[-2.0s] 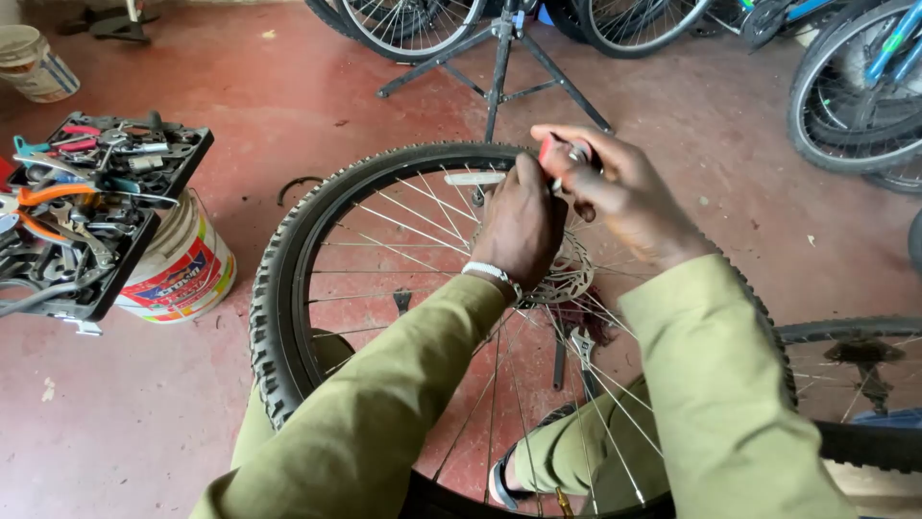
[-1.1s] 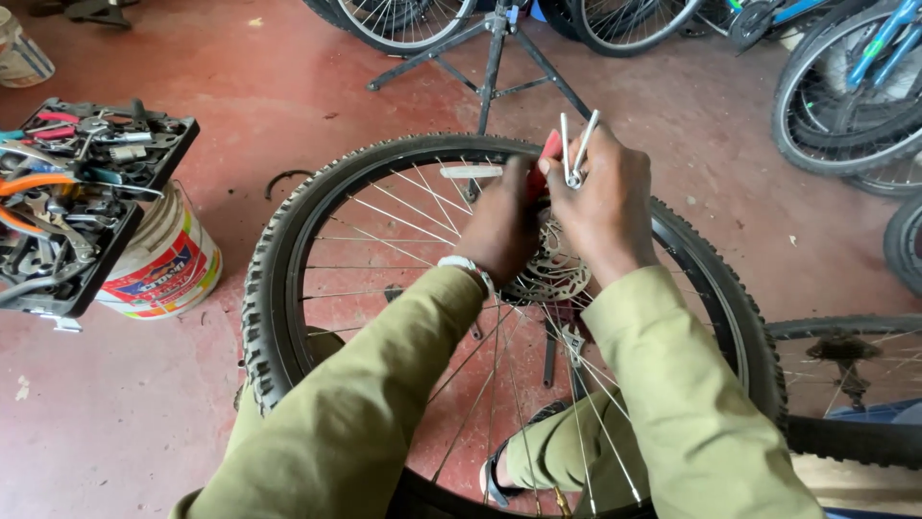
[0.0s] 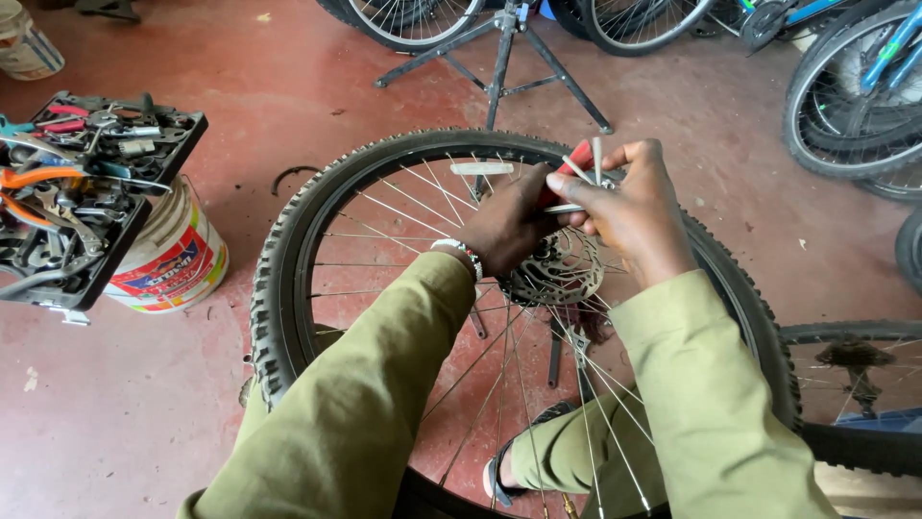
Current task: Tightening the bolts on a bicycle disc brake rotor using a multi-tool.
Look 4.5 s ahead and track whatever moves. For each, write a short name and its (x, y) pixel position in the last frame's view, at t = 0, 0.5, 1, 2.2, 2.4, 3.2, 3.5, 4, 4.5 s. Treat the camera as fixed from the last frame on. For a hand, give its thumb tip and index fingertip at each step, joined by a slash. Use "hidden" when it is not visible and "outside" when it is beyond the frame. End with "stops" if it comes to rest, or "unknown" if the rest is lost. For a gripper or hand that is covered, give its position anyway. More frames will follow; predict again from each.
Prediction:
red folding multi-tool: (576, 176) (572, 185) (604, 186) (608, 195) stops
left hand: (574, 216)/(564, 192) (565, 217)/(555, 201) (590, 217)/(595, 192) (596, 238)/(597, 193) (598, 236)/(600, 190) (593, 237)/(592, 193) stops
right hand: (559, 178)/(606, 170) (569, 152)/(570, 174) (604, 163)/(619, 145) (608, 179)/(615, 158) (610, 180)/(617, 159) (607, 180)/(612, 158) stops

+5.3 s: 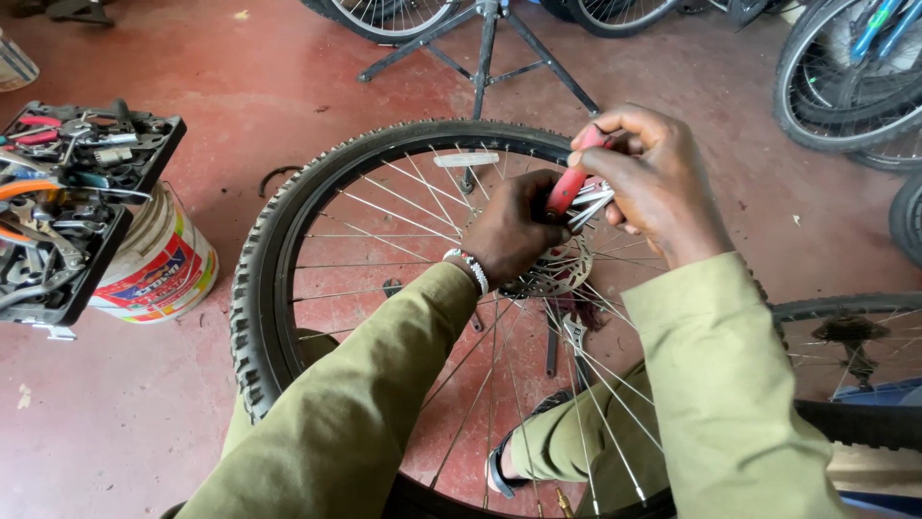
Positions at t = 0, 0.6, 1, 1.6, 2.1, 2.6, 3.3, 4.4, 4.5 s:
red folding multi-tool: (581, 180) (585, 179) (593, 178) (593, 176) (590, 179) (587, 152) (585, 158) (570, 167) (566, 175)
left hand: (571, 239)/(578, 204) (581, 225)/(581, 198) (575, 229)/(579, 196) (589, 233)/(580, 198) (577, 213)/(573, 193) (576, 230)/(575, 191) (628, 205)/(593, 199) (594, 205)/(590, 198) (596, 223)/(577, 200)
right hand: (583, 158)/(579, 140) (588, 209)/(569, 152) (591, 177)/(579, 189) (584, 170)/(598, 170) (578, 147)/(585, 186) (556, 153)/(587, 148) (596, 172)/(597, 116) (567, 120)/(592, 116) (560, 120)/(586, 110)

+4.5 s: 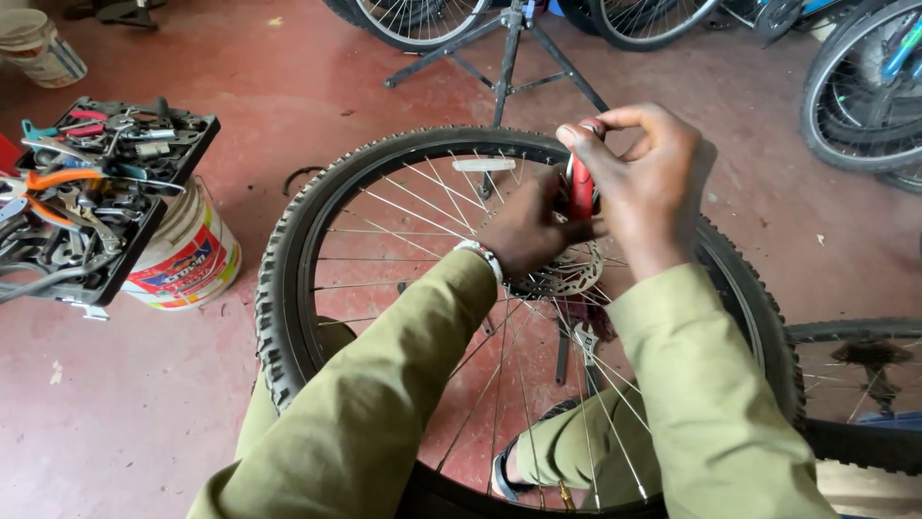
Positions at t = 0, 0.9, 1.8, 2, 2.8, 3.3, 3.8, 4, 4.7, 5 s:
red folding multi-tool: (581, 179) (613, 163) (621, 177) (616, 177) (600, 183) (580, 167) (568, 168) (567, 165) (572, 164) (546, 155)
left hand: (608, 227)/(591, 204) (585, 198)/(602, 215) (619, 206)/(617, 205) (604, 205)/(610, 198) (593, 226)/(598, 189) (603, 214)/(604, 199) (605, 216)/(613, 155) (591, 217)/(596, 199) (604, 201)/(594, 182) (601, 167)/(589, 169)
right hand: (576, 125)/(602, 117) (555, 183)/(580, 136) (649, 161)/(620, 125) (662, 182)/(615, 130) (622, 136)/(631, 131) (620, 185)/(604, 117) (582, 181)/(567, 125) (575, 182)/(563, 125) (615, 129)/(595, 118) (577, 151)/(589, 127)

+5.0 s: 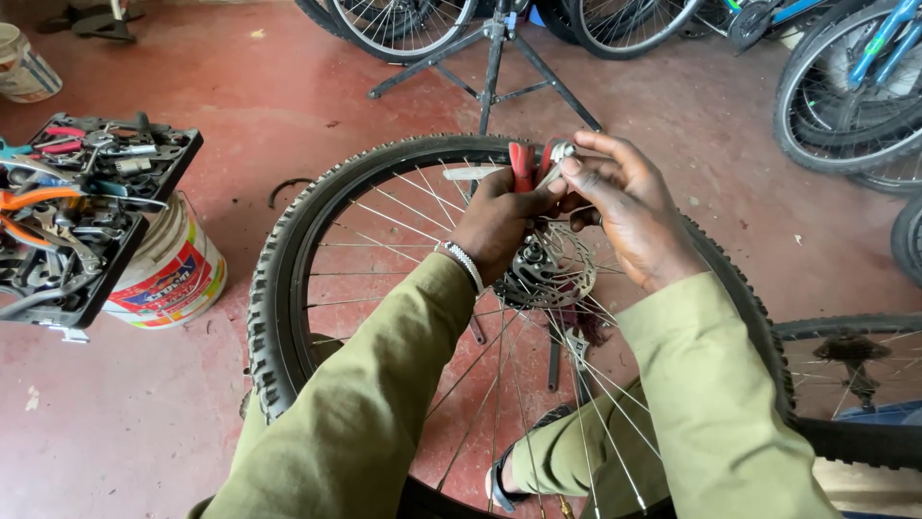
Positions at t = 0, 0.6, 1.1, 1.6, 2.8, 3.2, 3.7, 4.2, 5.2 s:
red folding multi-tool: (537, 167) (495, 147) (510, 167) (494, 144) (583, 171) (581, 174) (588, 166) (605, 162) (608, 175)
left hand: (591, 179)/(579, 180) (512, 145)/(523, 137) (543, 161)/(536, 174) (520, 151)/(526, 150) (591, 205)/(577, 188) (573, 198)/(561, 173) (587, 201)/(583, 171) (578, 185)/(596, 175) (582, 231)/(588, 202)
right hand: (568, 164)/(578, 140) (535, 216)/(531, 229) (547, 180)/(549, 171) (536, 190)/(540, 204) (584, 157)/(583, 131) (594, 158)/(592, 138) (576, 190)/(591, 126) (579, 175)/(586, 131) (586, 180)/(600, 135)

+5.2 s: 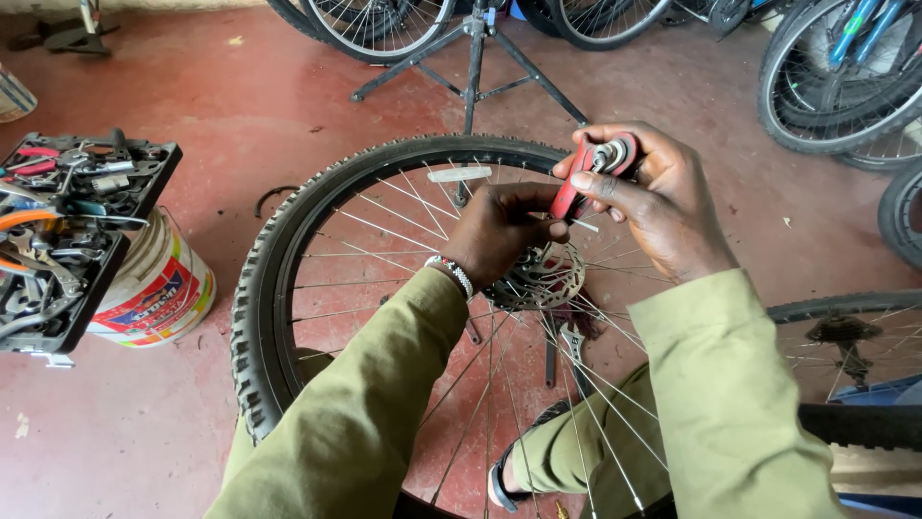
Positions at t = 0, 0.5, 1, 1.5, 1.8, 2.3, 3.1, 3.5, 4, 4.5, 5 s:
red folding multi-tool: (588, 172) (582, 176) (579, 172) (577, 178) (585, 185) (587, 185) (571, 161) (578, 175) (572, 184) (578, 164) (579, 162)
left hand: (566, 229)/(571, 199) (576, 244)/(575, 205) (574, 218)/(573, 201) (565, 221)/(570, 205) (569, 226)/(570, 205) (568, 244)/(583, 194) (558, 226)/(551, 158) (576, 210)/(582, 168) (543, 215)/(576, 186) (593, 224)/(558, 162) (596, 233)/(573, 199)
right hand: (565, 179)/(577, 132) (557, 185)/(569, 139) (555, 188)/(570, 130) (554, 199)/(562, 144) (566, 208)/(569, 161) (575, 179)/(577, 159) (555, 166)/(594, 148) (600, 192)/(591, 137) (556, 163)/(608, 165) (552, 166)/(610, 176) (565, 168)/(605, 183)

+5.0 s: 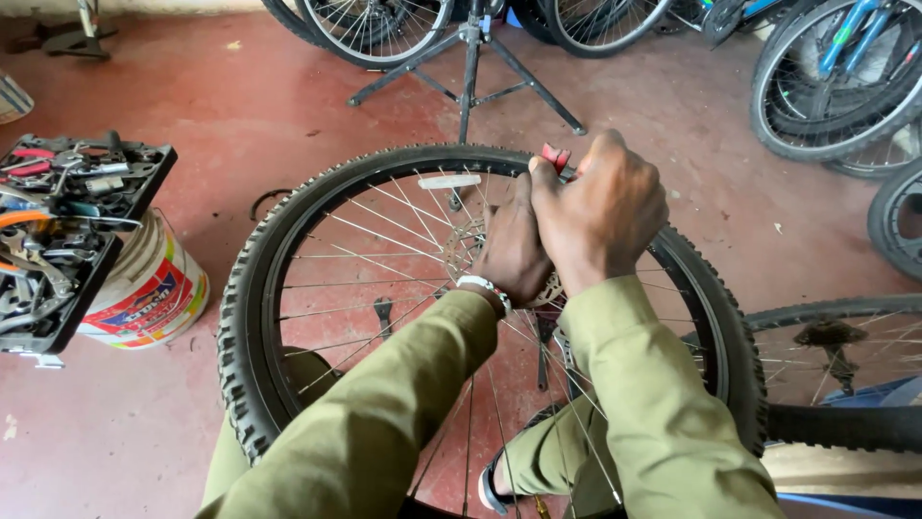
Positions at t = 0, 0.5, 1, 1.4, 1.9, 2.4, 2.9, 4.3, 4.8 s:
red folding multi-tool: (558, 161) (565, 186) (555, 156) (506, 143) (516, 142) (478, 130) (471, 131) (524, 154) (528, 152)
left hand: (575, 231)/(552, 197) (576, 208)/(547, 209) (569, 181)/(568, 176) (539, 172)/(539, 167) (540, 184)/(535, 176) (503, 153)/(510, 159) (501, 149)/(505, 146) (520, 198)/(514, 150) (534, 186)/(518, 140)
right hand: (544, 167)/(583, 182) (606, 116)/(594, 183) (558, 236)/(552, 214) (538, 216)/(533, 207) (553, 185)/(546, 182) (531, 183)/(540, 161) (504, 217)/(495, 214) (508, 162)/(538, 162) (534, 169)/(543, 158)

